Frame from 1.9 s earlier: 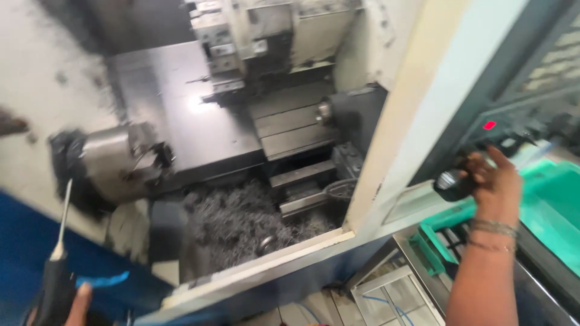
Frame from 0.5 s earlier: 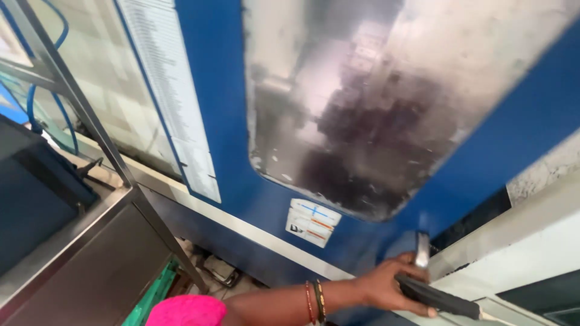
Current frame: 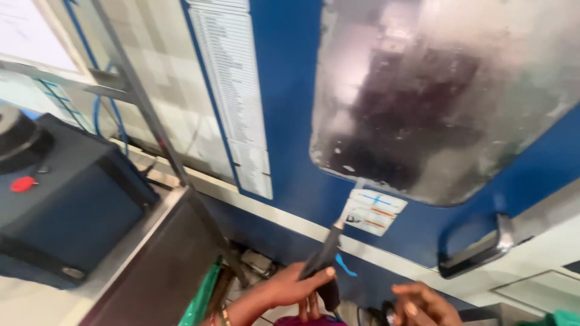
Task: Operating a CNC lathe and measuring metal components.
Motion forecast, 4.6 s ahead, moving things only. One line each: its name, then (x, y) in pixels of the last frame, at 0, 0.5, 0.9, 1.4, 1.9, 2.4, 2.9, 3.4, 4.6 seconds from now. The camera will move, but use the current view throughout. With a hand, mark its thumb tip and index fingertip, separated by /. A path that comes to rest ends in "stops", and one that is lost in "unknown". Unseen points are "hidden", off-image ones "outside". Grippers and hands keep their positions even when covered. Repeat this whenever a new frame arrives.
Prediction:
black metal ring: (391, 313) (251, 273) (256, 276) (273, 226) (277, 234) (269, 240) (266, 243) (262, 244) (261, 227)
black air blow gun: (324, 258) (259, 217) (309, 226) (376, 318) (365, 325) (373, 320) (378, 316) (389, 317) (355, 295)
left hand: (330, 271)/(332, 279) (270, 257)/(268, 226) (281, 252)/(306, 242) (289, 209)/(287, 200) (297, 212)/(299, 218) (295, 223)/(301, 221) (287, 224)/(291, 222) (286, 228)/(291, 221) (266, 219)/(275, 210)
right hand: (395, 299)/(386, 284) (243, 289)/(236, 283) (292, 274)/(310, 233) outside/(404, 310) outside outside outside outside outside

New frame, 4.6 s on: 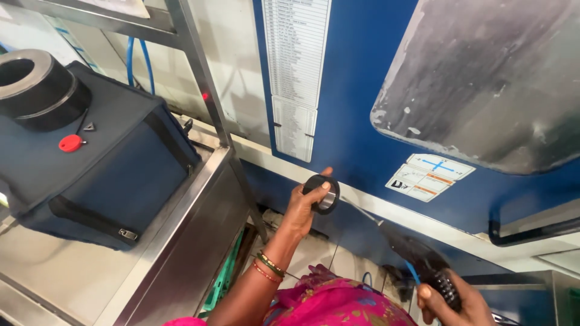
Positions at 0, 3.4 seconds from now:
black metal ring: (321, 194) outside
left hand: (328, 186)/(332, 175) outside

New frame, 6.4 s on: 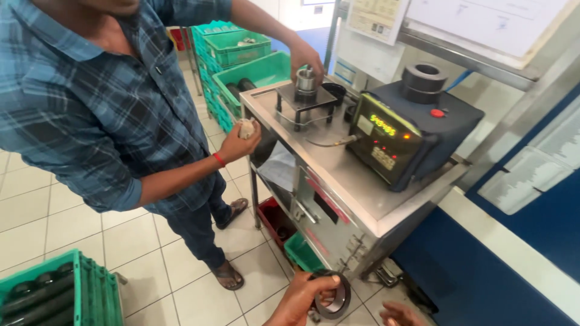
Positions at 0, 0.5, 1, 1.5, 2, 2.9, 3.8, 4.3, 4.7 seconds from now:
black metal ring: (330, 294) (285, 241) (285, 180) (309, 126) (304, 82) (303, 83) (298, 92) (297, 88) (301, 89)
left hand: (334, 277)/(331, 283) (279, 221)/(289, 228) (282, 162)/(292, 173) (280, 113)/(282, 116) (291, 98)/(294, 107) stops

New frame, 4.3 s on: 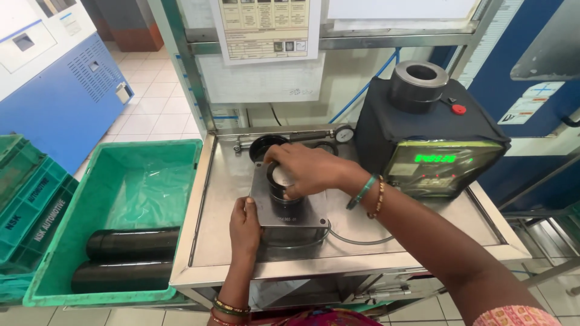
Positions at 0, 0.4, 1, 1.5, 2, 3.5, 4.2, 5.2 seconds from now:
black metal ring: (284, 181) (284, 179) (161, 218) (144, 223) (152, 187) (257, 122) (247, 110) (76, 193)
left hand: (249, 198)/(256, 202) (249, 198)/(254, 200) (177, 199)/(204, 187) (146, 218)/(172, 213) (153, 190)/(180, 185) (270, 114)/(266, 123) (267, 115)/(259, 110) (124, 209)/(103, 190)
right hand: (289, 197)/(271, 159) (275, 199)/(278, 153) (215, 225)/(196, 172) (273, 145)/(270, 141) (275, 159)/(279, 153) (278, 116)/(275, 118) (279, 88)/(268, 103) unknown

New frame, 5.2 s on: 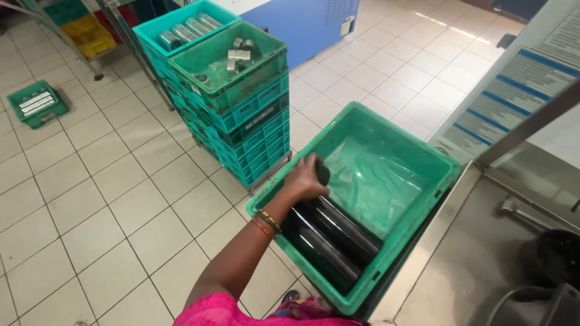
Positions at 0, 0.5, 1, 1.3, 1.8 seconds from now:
black metal ring: (319, 172) (392, 213) (416, 248) (416, 248) hidden
left hand: (330, 196)/(324, 162) (398, 235)/(401, 209) (410, 236)/(401, 207) outside unknown

